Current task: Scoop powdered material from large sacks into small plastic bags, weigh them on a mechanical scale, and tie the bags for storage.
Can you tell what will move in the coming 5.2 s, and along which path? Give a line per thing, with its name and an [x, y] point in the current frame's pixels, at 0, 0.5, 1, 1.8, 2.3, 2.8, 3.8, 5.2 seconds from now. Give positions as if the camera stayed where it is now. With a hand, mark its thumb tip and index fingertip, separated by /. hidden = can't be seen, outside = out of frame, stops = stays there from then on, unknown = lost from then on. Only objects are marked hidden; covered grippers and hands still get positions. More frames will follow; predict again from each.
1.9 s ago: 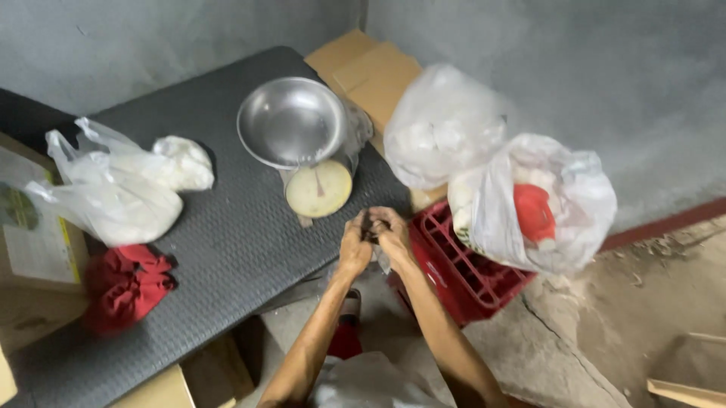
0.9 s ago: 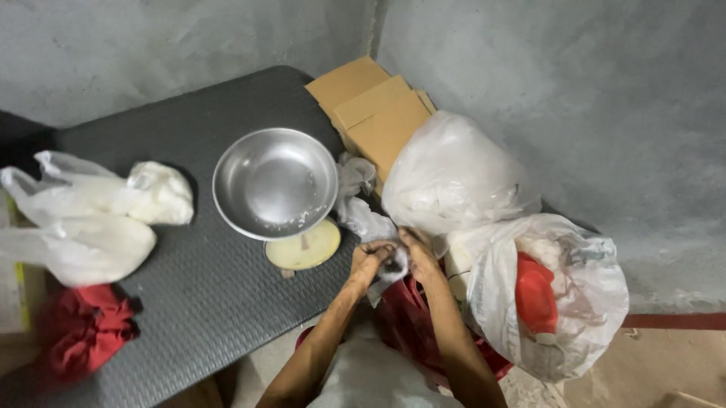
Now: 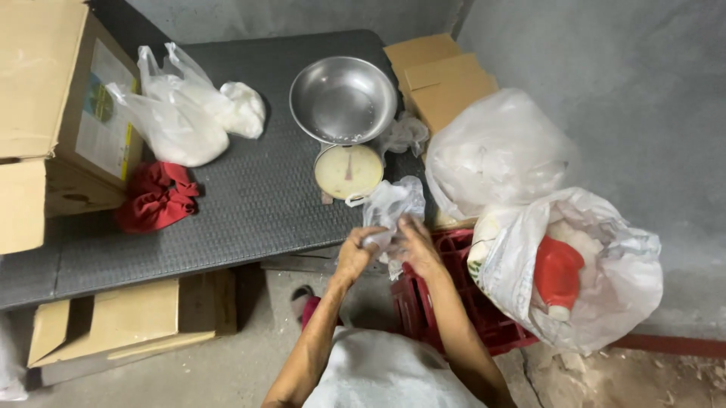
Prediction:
translucent plastic carrier bag: [392, 213] [348, 204] [280, 179] [262, 170] [262, 170] [256, 166] [263, 182] [237, 154]
small tied bag of white powder: [242, 110] [242, 110] [242, 110] [242, 110] [242, 110] [242, 110] [242, 99] [224, 133]
left hand: [376, 245]/[381, 228] [322, 211]/[305, 183] [237, 165]/[243, 165] [208, 163]/[218, 163] [223, 164]/[224, 153] [214, 153]/[219, 155] [229, 162]/[228, 165] [217, 158]/[228, 155]
right hand: [400, 222]/[401, 213] [356, 214]/[357, 205] [317, 198]/[316, 182] [292, 133]/[284, 132] [281, 180]/[283, 150] [283, 169]/[281, 141] [238, 113]/[245, 96] [251, 100]/[250, 110]

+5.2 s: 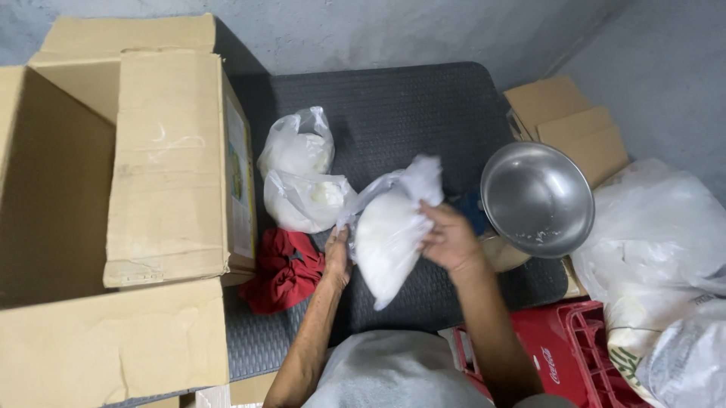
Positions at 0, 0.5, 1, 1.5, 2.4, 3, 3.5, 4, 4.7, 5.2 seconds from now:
translucent plastic carrier bag: [356, 215] [388, 233] [397, 227] [395, 228] [390, 234] [390, 230] [390, 226] [393, 225] [396, 218] [406, 231]
small tied bag of white powder: [391, 236] [384, 220] [388, 217] [389, 217] [400, 232] [399, 230] [397, 230] [388, 229] [385, 225] [404, 237]
left hand: [344, 227]/[350, 219] [350, 227]/[360, 220] [359, 220]/[354, 213] [366, 218]/[361, 212] [386, 230]/[390, 214] [379, 237]/[390, 220] [383, 242]/[387, 215] [368, 263]/[348, 248] [330, 194]/[341, 188] [418, 222]/[426, 178]
right hand: [425, 202]/[422, 213] [411, 215]/[406, 218] [398, 218]/[394, 220] [386, 221]/[384, 220] [425, 224]/[424, 223] [424, 215]/[430, 213] [415, 210]/[413, 206] [443, 199]/[437, 198] [467, 191]/[459, 197] [427, 201]/[421, 199]

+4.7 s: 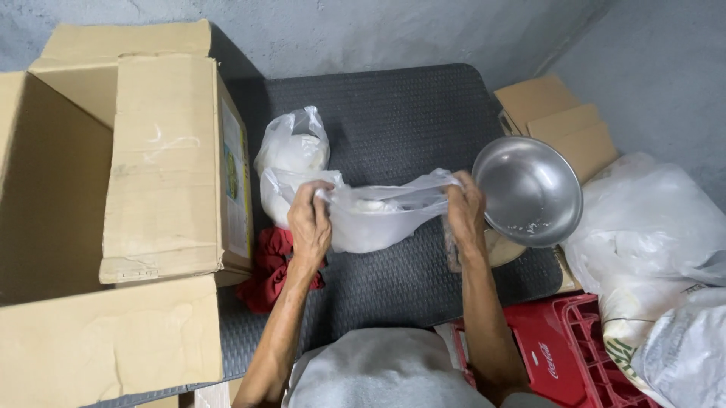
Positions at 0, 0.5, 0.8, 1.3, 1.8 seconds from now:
translucent plastic carrier bag: [382, 214] [391, 225] [378, 216] [352, 216] [342, 150]
small tied bag of white powder: [372, 221] [389, 231] [375, 227] [350, 219] [341, 153]
left hand: [318, 192]/[328, 186] [402, 216]/[408, 173] [383, 172]/[386, 167] [417, 174]/[417, 170] [375, 98]/[375, 91]
right hand: [452, 186]/[444, 192] [411, 195]/[405, 194] [395, 233]/[421, 164] [379, 198]/[376, 206] [352, 126]/[358, 126]

